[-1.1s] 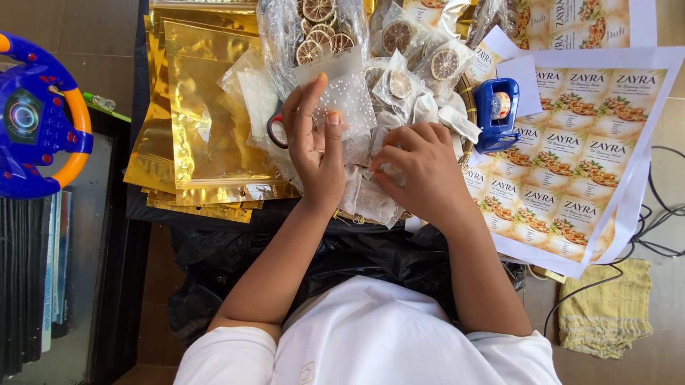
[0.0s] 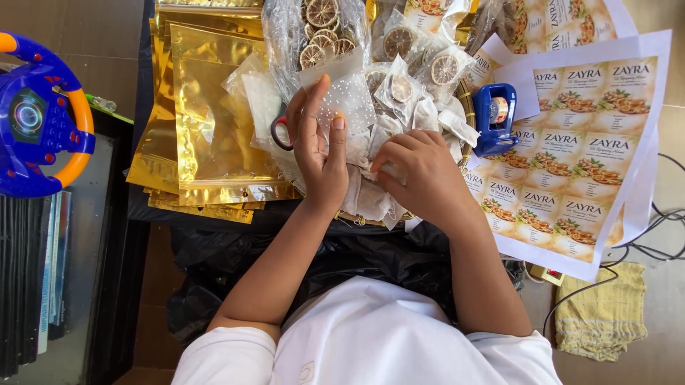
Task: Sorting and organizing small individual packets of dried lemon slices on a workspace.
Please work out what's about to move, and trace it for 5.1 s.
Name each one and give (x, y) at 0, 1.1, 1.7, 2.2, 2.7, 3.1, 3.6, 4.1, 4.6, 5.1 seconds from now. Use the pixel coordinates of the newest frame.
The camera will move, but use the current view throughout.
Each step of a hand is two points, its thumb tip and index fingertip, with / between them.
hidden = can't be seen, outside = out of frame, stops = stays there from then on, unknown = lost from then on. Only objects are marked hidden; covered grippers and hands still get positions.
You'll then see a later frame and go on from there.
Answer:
clear white-dotted plastic pouch: (345, 94) (337, 87) (343, 95) (347, 94) (333, 85) (327, 80) (339, 89) (337, 86) stops
dried lemon slice packet: hidden hidden hidden hidden (385, 151) (449, 105) (484, 59) (400, 49) (403, 63) (403, 63)
right hand: (376, 175)/(381, 170) (371, 174)/(377, 168) (418, 161)/(412, 138) (406, 181)/(406, 154) (398, 139)/(397, 136) (478, 96)/(461, 78) (485, 67)/(520, 43) (410, 44)/(421, 22) (438, 40)/(441, 14) (454, 69)/(467, 30)

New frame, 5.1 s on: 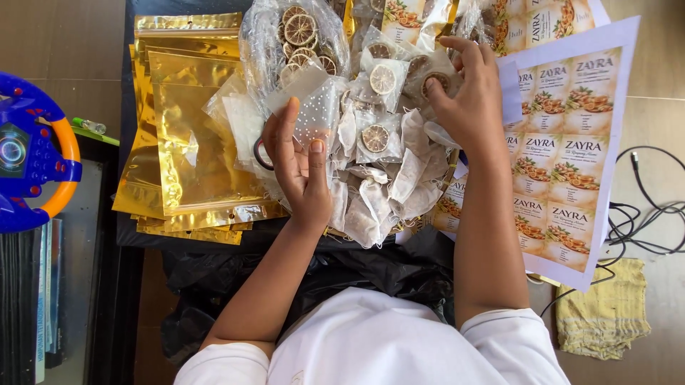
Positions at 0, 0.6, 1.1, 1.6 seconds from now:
right hand: (433, 82)/(443, 43) (419, 84)/(416, 36) (410, 79)/(397, 62) (373, 160)/(373, 113)

